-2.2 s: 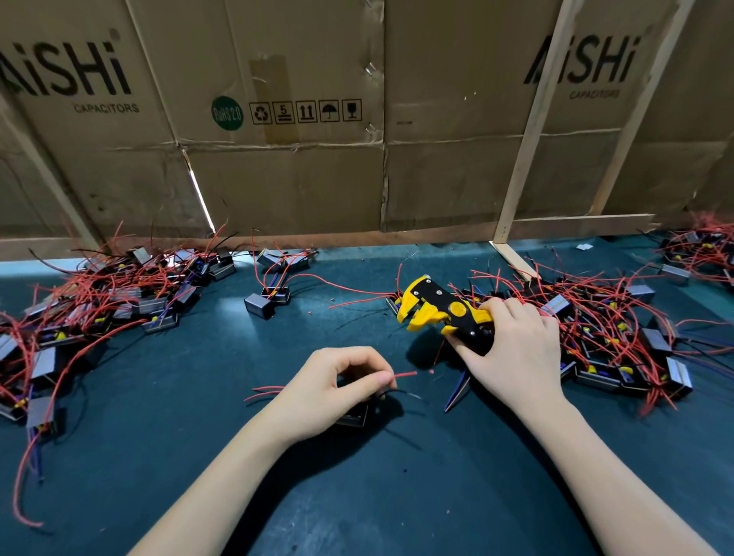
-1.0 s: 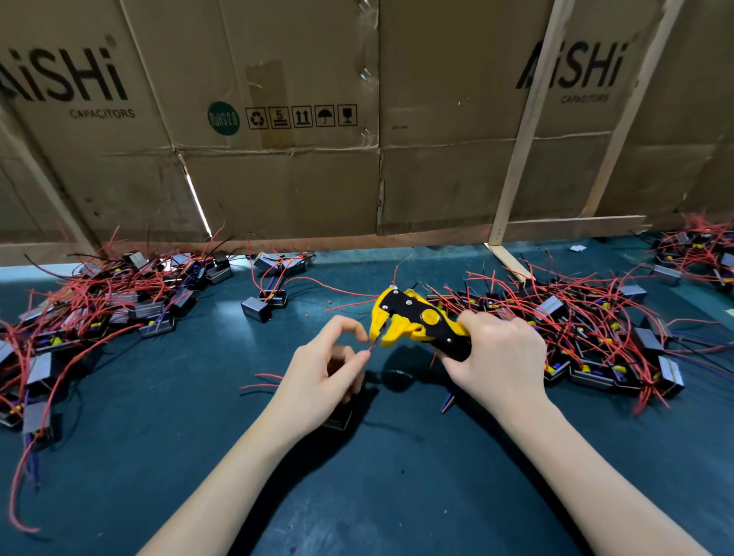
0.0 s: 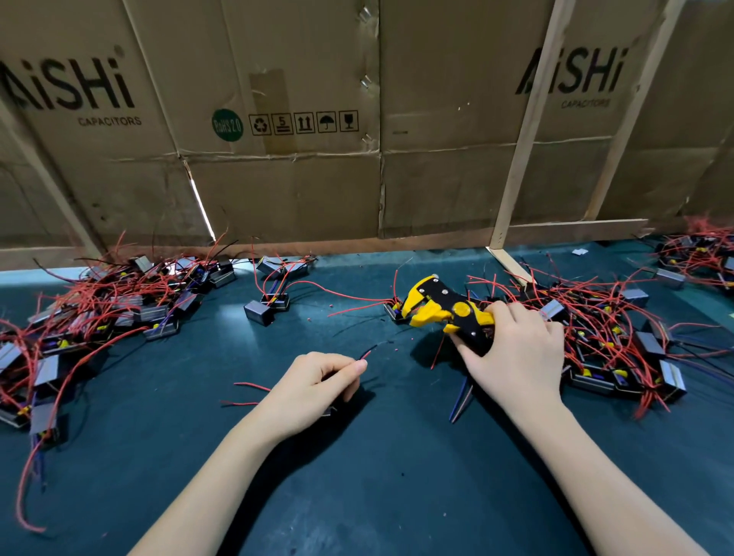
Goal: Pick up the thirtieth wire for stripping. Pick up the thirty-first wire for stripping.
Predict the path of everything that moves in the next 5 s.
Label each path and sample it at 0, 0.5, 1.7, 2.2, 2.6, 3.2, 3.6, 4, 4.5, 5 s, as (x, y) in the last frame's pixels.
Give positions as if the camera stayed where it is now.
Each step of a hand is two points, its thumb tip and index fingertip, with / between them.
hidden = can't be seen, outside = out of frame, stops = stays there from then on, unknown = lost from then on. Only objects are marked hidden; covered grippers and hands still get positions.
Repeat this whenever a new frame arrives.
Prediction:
yellow and black wire stripper: (450, 310) (419, 323) (491, 290) (466, 293) (410, 366) (451, 308) (437, 308) (410, 333) (430, 311) (446, 300)
black capacitor with red wires: (328, 406) (332, 408) (335, 409) (434, 381) hidden hidden hidden hidden hidden hidden
black capacitor with red and blue wires: (259, 312) (259, 312) (259, 312) (259, 312) (259, 312) (252, 320) (247, 326) (314, 356) (370, 373) (364, 382)
left hand: (365, 361)/(341, 398) (367, 355)/(339, 392) (361, 356)/(366, 382) (278, 336)/(289, 305) (274, 325)/(265, 305) (280, 328)/(266, 309) (252, 334)/(247, 331) (323, 353)/(321, 357) (370, 362)/(368, 324) (372, 364)/(362, 347)
right hand: (453, 337)/(493, 325) (429, 347)/(465, 329) (475, 310)/(508, 331) (449, 324)/(475, 324) (437, 388)/(438, 360) (460, 340)/(480, 322) (417, 350)/(426, 351) (400, 371)/(412, 368) (419, 341)/(444, 352) (431, 333)/(443, 348)

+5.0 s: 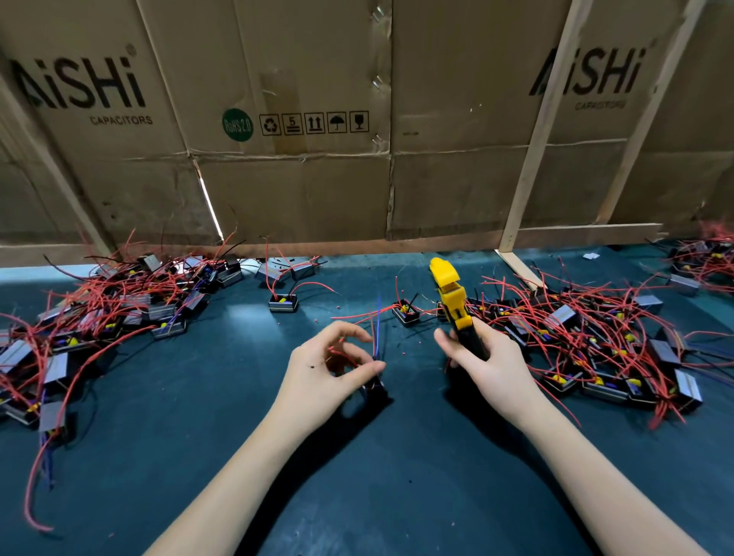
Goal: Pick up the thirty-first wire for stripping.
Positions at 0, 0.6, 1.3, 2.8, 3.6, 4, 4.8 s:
yellow and black wire stripper: (456, 305) (448, 312) (449, 308) (417, 327) (417, 332) (443, 321) (416, 329)
black capacitor with red and blue wires: (374, 389) (372, 389) (356, 417) (357, 403) (358, 405) (337, 413) (337, 414)
left hand: (380, 368)/(371, 351) (349, 370)/(352, 361) (364, 346)/(363, 347) (362, 349)/(359, 360) (368, 350)/(363, 367) (374, 373)/(365, 346) (377, 353)/(367, 387)
right hand: (441, 338)/(452, 353) (432, 343)/(447, 356) (447, 333)/(486, 328) (428, 352)/(474, 342) (434, 370)/(475, 366) (450, 349)/(491, 333) (428, 353)/(462, 332)

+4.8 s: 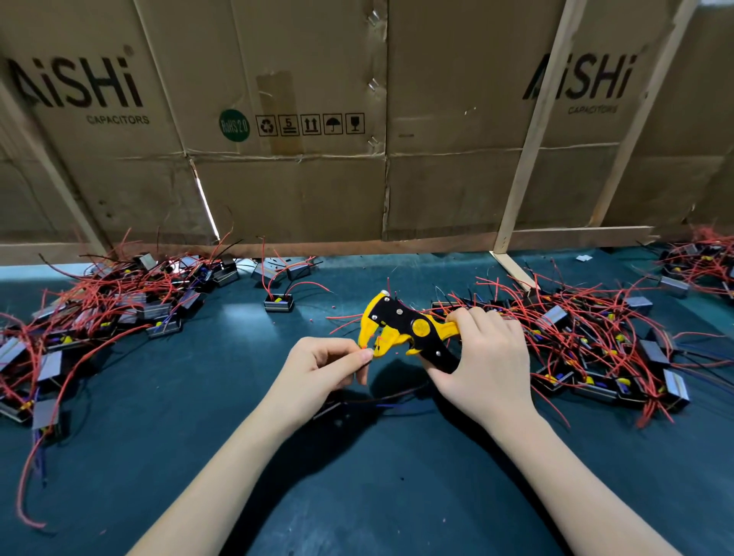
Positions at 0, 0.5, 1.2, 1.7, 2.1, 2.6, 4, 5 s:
yellow and black wire stripper: (409, 328) (410, 327) (408, 327) (410, 326) (409, 328) (407, 329) (421, 324) (450, 333)
black capacitor with red and blue wires: (329, 410) (332, 407) (350, 400) (350, 404) (350, 404) (349, 404) (323, 421) (438, 383)
left hand: (371, 351)/(360, 385) (363, 351)/(377, 380) (363, 351)/(362, 386) (361, 355)/(360, 387) (357, 360)/(352, 389) (357, 360)/(350, 388) (361, 373)/(342, 396) (160, 353)/(126, 336)
right hand: (421, 352)/(456, 332) (428, 353)/(457, 330) (432, 336)/(463, 333) (430, 336)/(461, 336) (430, 338)/(461, 330) (428, 343)/(461, 335) (424, 342)/(467, 354) (435, 375)/(461, 361)

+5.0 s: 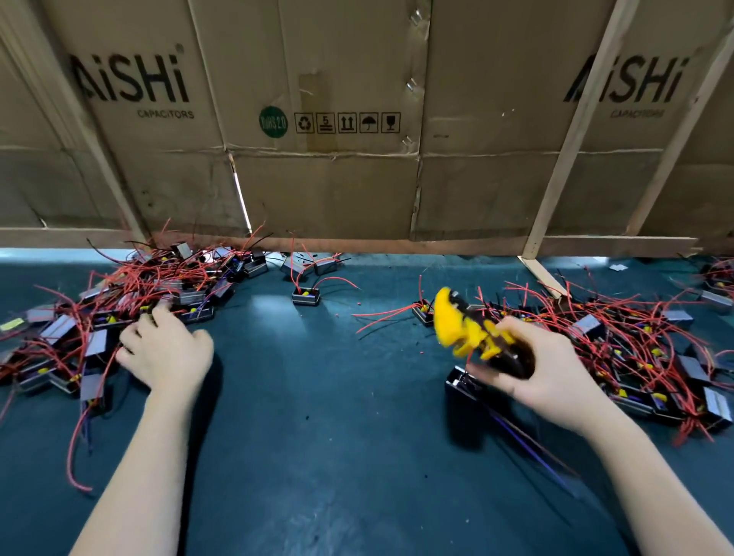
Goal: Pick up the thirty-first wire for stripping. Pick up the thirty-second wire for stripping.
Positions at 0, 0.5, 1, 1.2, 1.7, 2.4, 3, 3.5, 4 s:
yellow and black wire stripper: (479, 335) (459, 344) (517, 293) (516, 309) (520, 306) (482, 316) (476, 332) (469, 325) (467, 323)
black capacitor with red wires: (196, 313) (284, 324) (346, 358) (348, 357) (329, 359) (337, 359) (361, 360) (384, 385) (390, 401)
left hand: (195, 338)/(165, 319) (291, 333)/(289, 346) (337, 346)/(353, 338) (333, 361)/(366, 353) (346, 368)/(352, 363) (337, 334)/(302, 375) (363, 343)/(371, 349) (398, 347)/(398, 350) (400, 353)/(396, 365)
right hand: (463, 376)/(489, 364) (469, 372)/(498, 350) (491, 320)/(503, 339) (480, 322)/(460, 354) (473, 331)/(479, 348) (461, 364)/(445, 354) (447, 384)/(458, 376) (475, 353)/(515, 345) (469, 353)/(515, 340)

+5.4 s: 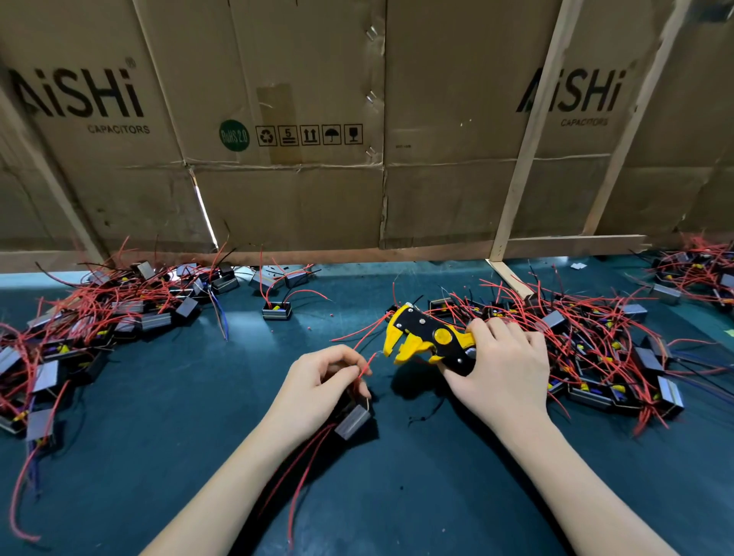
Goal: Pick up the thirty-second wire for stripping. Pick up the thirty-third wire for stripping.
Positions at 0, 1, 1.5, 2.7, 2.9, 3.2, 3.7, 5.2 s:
yellow and black wire stripper: (431, 337) (420, 346) (413, 344) (415, 347) (413, 349) (411, 351) (409, 353) (469, 309)
black capacitor with red wires: (352, 421) (362, 431) (359, 438) (358, 437) (358, 434) (358, 434) (358, 436) hidden
left hand: (358, 370)/(368, 378) (374, 377)/(377, 391) (372, 380)/(376, 396) (374, 380)/(369, 397) (371, 378)/(366, 395) (371, 381)/(366, 396) (372, 382)/(365, 396) (283, 332)/(280, 301)
right hand: (439, 362)/(476, 345) (432, 373)/(466, 351) (432, 364)/(463, 350) (434, 367)/(465, 349) (432, 367)/(464, 351) (432, 367)/(462, 359) (428, 385)/(461, 377) (458, 327)/(476, 332)

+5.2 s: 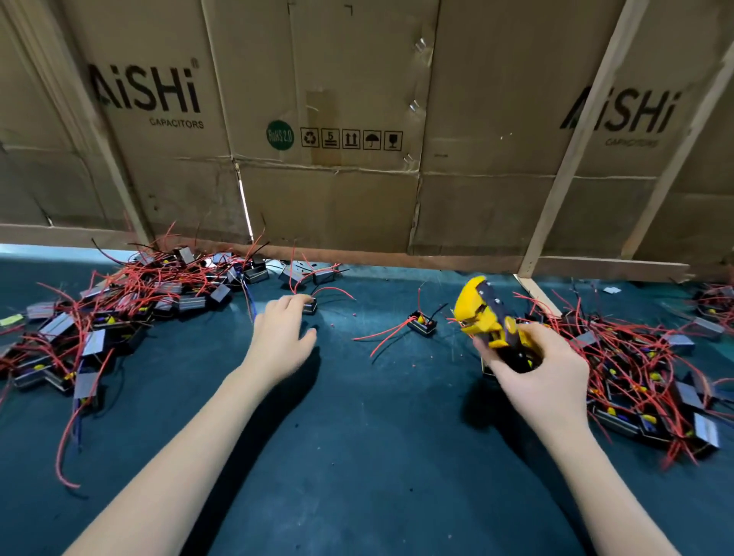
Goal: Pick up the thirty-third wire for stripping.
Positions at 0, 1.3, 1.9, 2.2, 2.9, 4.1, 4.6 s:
yellow and black wire stripper: (494, 321) (466, 335) (462, 335) (456, 337) (454, 347) stops
black capacitor with red wires: (307, 305) (339, 380) (352, 398) (349, 400) (351, 403) (355, 418) (363, 415)
left hand: (308, 325)/(307, 295) (360, 346)/(353, 356) (392, 368)/(386, 382) (391, 366)/(382, 383) (392, 372)/(385, 387) (390, 358)/(414, 364) (394, 360)/(391, 385)
right hand: (482, 338)/(500, 345) (448, 365)/(453, 383) (469, 370)/(517, 354) (468, 371)/(510, 349) (466, 370)/(501, 382) (461, 370)/(497, 353) (461, 374)/(499, 356)

